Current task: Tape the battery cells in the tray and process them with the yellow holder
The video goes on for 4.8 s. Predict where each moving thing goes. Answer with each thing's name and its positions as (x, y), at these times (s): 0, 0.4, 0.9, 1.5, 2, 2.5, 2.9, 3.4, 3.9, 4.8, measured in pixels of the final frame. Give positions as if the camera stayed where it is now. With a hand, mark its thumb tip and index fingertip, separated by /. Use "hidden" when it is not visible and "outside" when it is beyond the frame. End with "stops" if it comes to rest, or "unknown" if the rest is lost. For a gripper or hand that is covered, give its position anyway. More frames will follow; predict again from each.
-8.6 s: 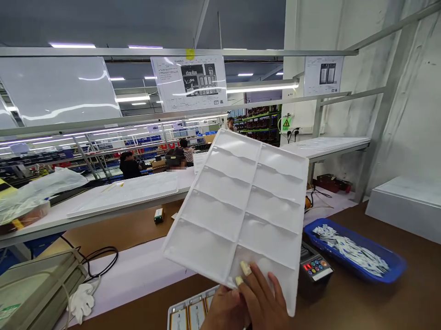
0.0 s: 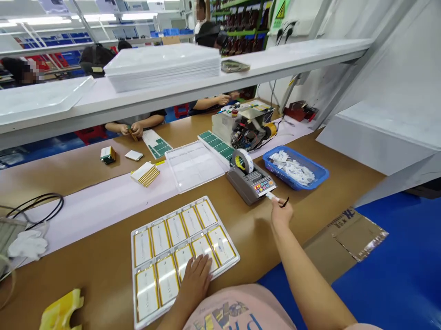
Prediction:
black tweezers: (285, 203) (205, 256) (241, 232) (280, 207) hidden hidden hidden (278, 204) (169, 278) (242, 228)
strip of double-sided tape: (271, 196) (209, 258) hidden hidden hidden (206, 257) stops
strip of double-sided tape: hidden hidden hidden (270, 197) (191, 271) stops
strip of double-sided tape: hidden hidden hidden hidden hidden hidden (269, 198) (265, 199) (169, 287) (167, 290)
left hand: (210, 274)/(214, 259) (210, 283)/(214, 267) (211, 273)/(213, 257) (211, 270)/(212, 252) (195, 301)/(198, 285) (198, 283)/(193, 264) (194, 276)/(193, 260) (192, 302)/(195, 282) (182, 313)/(177, 291) (176, 282)/(171, 268)
right hand: (267, 199)/(266, 202) (206, 255)/(208, 253) (278, 195)/(278, 184) (274, 197)/(268, 202) (194, 264)/(196, 262) (254, 205)/(255, 193) (276, 195)/(276, 186) (264, 201)/(264, 204) (167, 278)/(173, 275) (277, 195)/(279, 188)

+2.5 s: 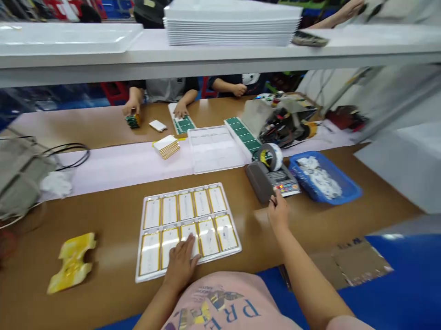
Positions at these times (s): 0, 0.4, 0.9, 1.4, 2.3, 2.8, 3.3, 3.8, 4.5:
black tweezers: hidden hidden (296, 208) (171, 244) (253, 220) (301, 206) (146, 251) (181, 233) (158, 248)
strip of double-sided tape: hidden (286, 199) (283, 199) (171, 252) (169, 254) stops
strip of double-sided tape: hidden hidden hidden hidden (285, 197) (286, 198) (149, 259) (150, 260) (152, 261)
left hand: (197, 256)/(195, 239) (194, 249)/(196, 235) (188, 271)/(194, 255) (177, 276)/(176, 258) (177, 249)/(174, 237) (177, 265)/(174, 251) (158, 280)/(154, 266) (164, 260)/(157, 249) (139, 283)/(134, 269)
right hand: (270, 201)/(273, 191) (295, 198)/(297, 189) (281, 201)/(280, 204) (170, 244)/(175, 243) (297, 198)/(299, 192) (285, 197)/(283, 201) (142, 255)/(153, 252) (184, 230)/(187, 233) (158, 246)/(164, 243)

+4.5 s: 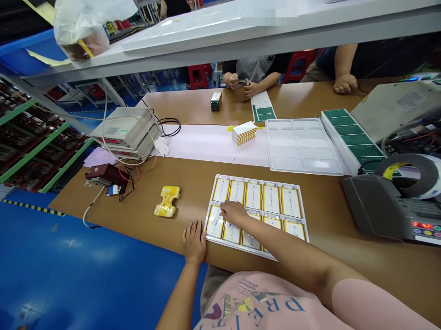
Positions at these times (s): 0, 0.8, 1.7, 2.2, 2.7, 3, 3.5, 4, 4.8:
black tweezers: (220, 214) hidden (230, 217) (237, 216) (243, 215) (239, 217) (238, 221) (261, 219) (284, 221)
left hand: (204, 232)/(200, 221) (207, 233)/(206, 221) (208, 233)/(206, 221) (207, 233)/(206, 220) (207, 233)/(206, 221) (214, 236)/(205, 220) unknown
right hand: (221, 212)/(225, 212) (221, 216)/(225, 214) (232, 214)/(235, 215) (216, 213)/(221, 211) (238, 218)/(243, 216) (238, 219)/(242, 218) (234, 224)/(240, 223) (257, 223)/(264, 223) (279, 227)/(285, 226)

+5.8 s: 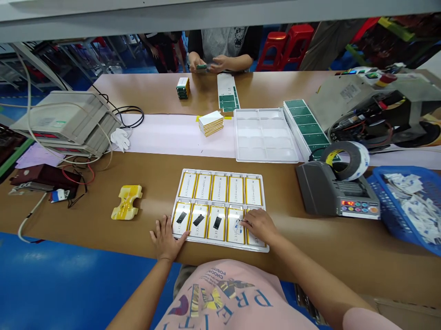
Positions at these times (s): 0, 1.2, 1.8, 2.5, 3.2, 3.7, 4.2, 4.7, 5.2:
yellow holder: (127, 203) (127, 203) (127, 203) (127, 203) (127, 203) (121, 210) (146, 210) (165, 207) (163, 209)
white battery cell with yellow edges: (256, 236) (256, 236) (256, 236) (256, 236) (256, 236) (255, 235) (221, 215) (166, 205) (163, 205)
black tweezers: (243, 221) (262, 215) (262, 215) hidden hidden hidden hidden hidden hidden
strip of double-sided tape: (256, 228) (256, 228) (256, 228) (256, 228) (256, 228) (254, 234) (220, 213) (165, 204) (163, 204)
right hand: (242, 221)/(247, 222) (258, 219)/(263, 218) (258, 222)/(263, 220) outside (273, 225)/(268, 224) (256, 231)/(259, 234) (229, 212)/(233, 214) (230, 194)/(236, 196) (255, 189)/(254, 191)

